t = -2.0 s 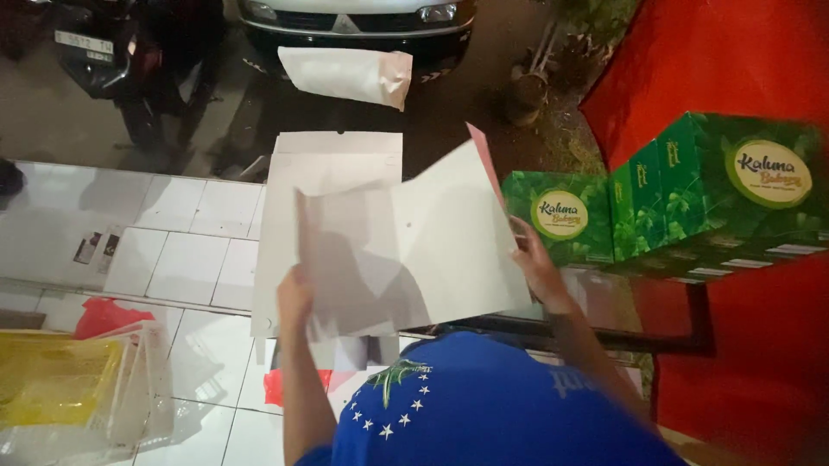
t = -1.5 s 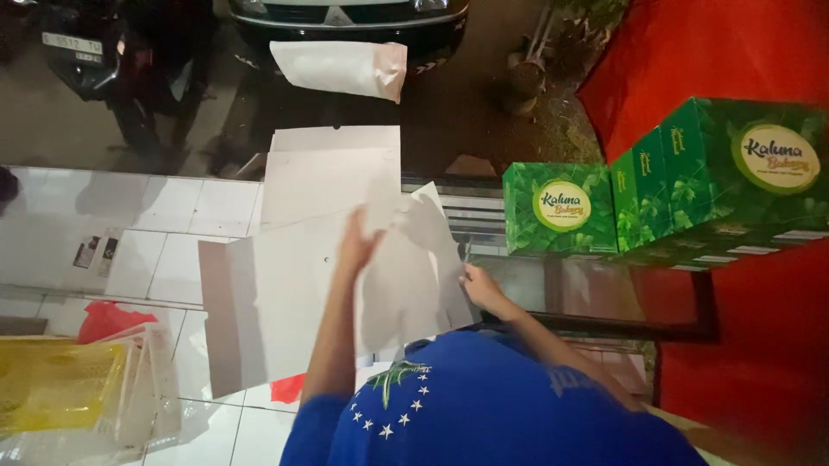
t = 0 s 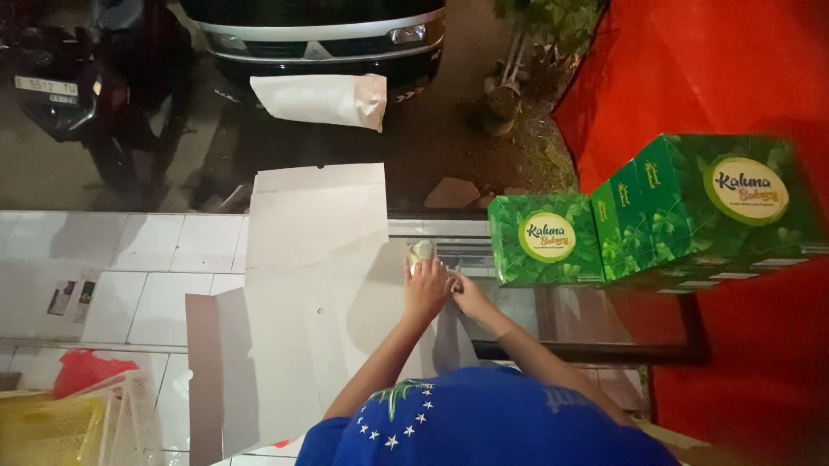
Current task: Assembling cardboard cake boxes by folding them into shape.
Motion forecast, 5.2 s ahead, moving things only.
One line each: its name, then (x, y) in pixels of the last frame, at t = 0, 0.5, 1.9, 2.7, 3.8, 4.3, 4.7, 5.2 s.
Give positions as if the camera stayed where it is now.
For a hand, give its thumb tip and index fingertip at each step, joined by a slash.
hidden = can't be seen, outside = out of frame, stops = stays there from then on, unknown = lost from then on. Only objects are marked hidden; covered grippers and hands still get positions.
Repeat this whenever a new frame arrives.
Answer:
green and white cardboard cake box blank: (334, 339) (333, 338) (341, 319) (354, 297) (350, 327) (354, 323) (361, 316) (387, 311)
left hand: (453, 280)/(438, 262) (459, 263)/(434, 246) (423, 258)/(415, 246) (473, 298)/(456, 297) (476, 303)/(466, 299) (451, 285)/(450, 281) (430, 277)/(429, 274) (434, 237)/(420, 168)
right hand: (451, 293)/(443, 271) (445, 293)/(441, 276) (458, 269)/(450, 257) (492, 307)/(480, 290) (484, 306)/(488, 286) (485, 278)/(497, 277) (482, 278)/(480, 278) (483, 262)/(473, 248)

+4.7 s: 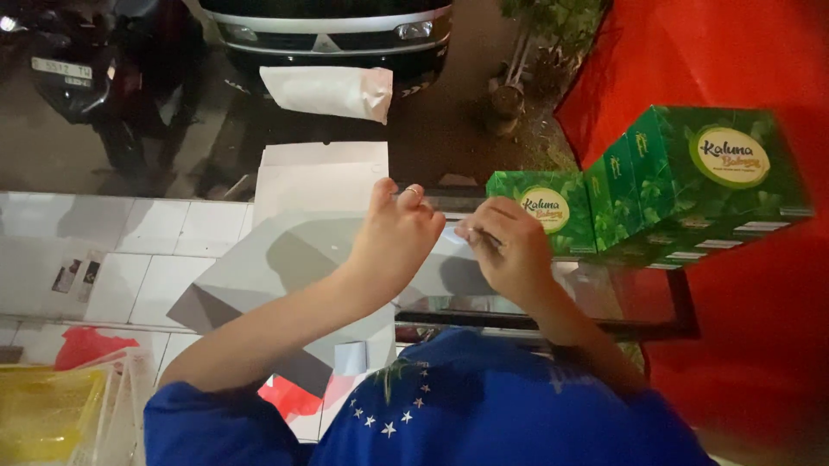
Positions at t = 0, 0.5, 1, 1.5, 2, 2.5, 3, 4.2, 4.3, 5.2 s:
green and white cardboard cake box blank: (352, 265) (378, 263) (374, 283) (377, 281) (374, 297) (390, 302) (393, 297) (397, 292) (394, 290) (396, 275)
left hand: (420, 234)/(420, 231) (422, 183)/(412, 120) (437, 266)/(448, 229) (451, 230)/(440, 220) (446, 262)/(452, 251) (415, 275)/(411, 274) (409, 275)/(389, 278) (378, 267)/(378, 270) (384, 260)/(371, 255) (387, 246)/(389, 249)
right hand: (468, 231)/(467, 230) (471, 219)/(462, 207) (479, 218)/(472, 211) (481, 220)/(472, 212) (467, 263)/(470, 251) (469, 253)/(465, 254) (460, 259)/(460, 259) (419, 267)/(414, 261) (421, 262)/(427, 256) (442, 246)/(448, 243)

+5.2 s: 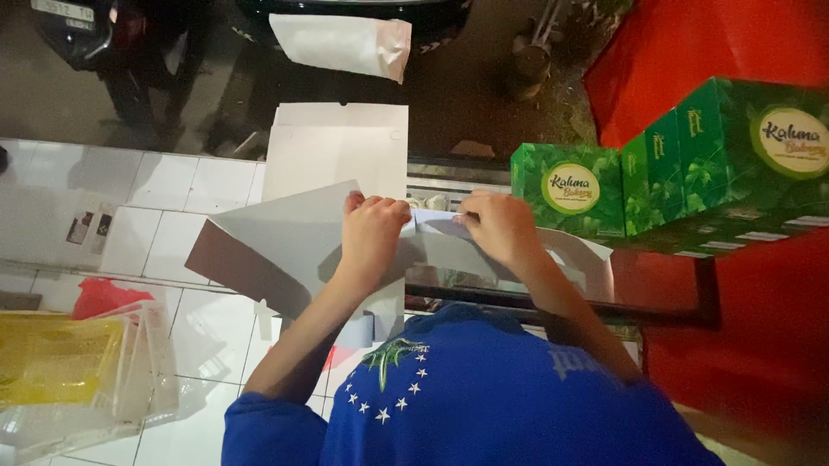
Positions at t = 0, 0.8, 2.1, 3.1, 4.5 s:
green and white cardboard cake box blank: (409, 249) (409, 246) (411, 254) (448, 244) (420, 256)
left hand: (400, 217)/(403, 221) (374, 213)/(372, 222) (333, 261)/(338, 244) (279, 232)/(236, 191) (323, 189)/(317, 190)
right hand: (458, 220)/(464, 217) (463, 221)/(467, 220) (418, 236)/(397, 229) (450, 229)/(445, 210) (455, 236)/(426, 202)

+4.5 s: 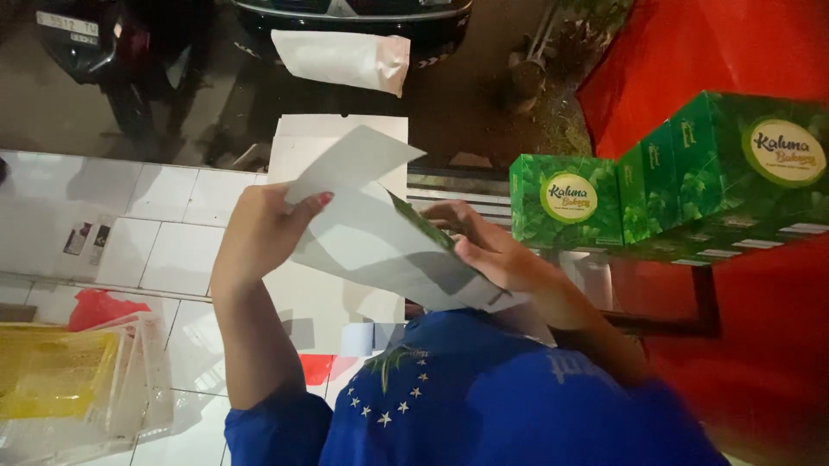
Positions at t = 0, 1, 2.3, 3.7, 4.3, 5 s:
green and white cardboard cake box blank: (421, 265) (422, 274) (417, 269) (395, 285) stops
left hand: (326, 198)/(320, 200) (395, 206)/(377, 182) (338, 177)/(317, 163) (313, 240)/(309, 225) (347, 259)/(349, 246) (344, 244)/(336, 238)
right hand: (456, 245)/(427, 212) (430, 200)/(426, 186) (456, 239)/(452, 234) (374, 246)/(342, 241) (367, 255)/(366, 240) (364, 237)/(370, 228)

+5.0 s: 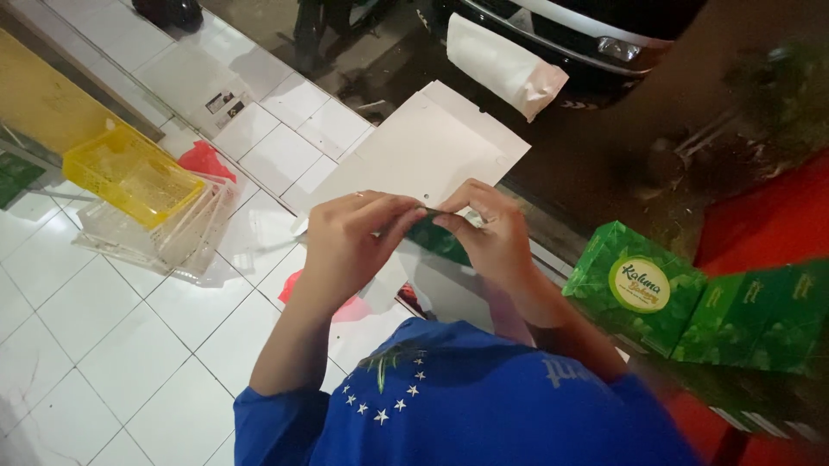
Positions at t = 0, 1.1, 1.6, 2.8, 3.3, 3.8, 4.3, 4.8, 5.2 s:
green and white cardboard cake box blank: (443, 272) (461, 255) (490, 249) (513, 258) (530, 258) (548, 265) (544, 262) (558, 260) (559, 266)
left hand: (420, 214)/(416, 206) (339, 185)/(353, 143) (396, 101)/(403, 113) (472, 134)/(471, 111) (515, 135)/(503, 145) (521, 183)/(513, 172) (513, 195)/(501, 104) (533, 237)/(552, 175) (571, 216)/(539, 146)
right hand: (436, 220)/(446, 215) (594, 189)/(591, 189) (677, 246)/(695, 162) (588, 265)/(582, 252) (680, 275)/(675, 272) (698, 279)/(690, 279) (728, 289)/(733, 277) (763, 288)/(751, 309) (666, 277)/(662, 272)

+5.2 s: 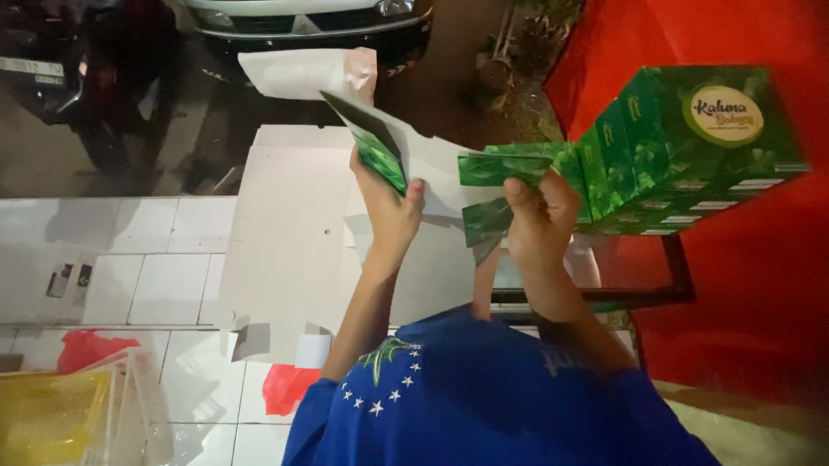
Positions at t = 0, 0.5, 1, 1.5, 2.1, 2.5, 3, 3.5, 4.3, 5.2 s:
green and white cardboard cake box blank: (440, 227) (444, 231) (444, 227) (443, 227) (435, 229) (433, 229) (433, 230) (429, 200) (403, 226) (409, 225)
left hand: (422, 182)/(363, 141) (385, 170)/(401, 172) (409, 209)/(408, 213) (410, 224)/(414, 215) (374, 199)/(397, 200) (347, 184)/(374, 182) (376, 224)/(348, 210) (373, 213)/(376, 216) (372, 228)/(362, 217) (375, 223)/(372, 216)
right hand: (512, 184)/(509, 181) (553, 152)/(551, 156) (574, 133)/(569, 144) (572, 129)/(584, 162) (548, 149)/(543, 148) (527, 188)/(522, 143) (473, 189)/(476, 183) (488, 113)/(497, 93) (427, 256)/(435, 224) (431, 262)/(430, 234)

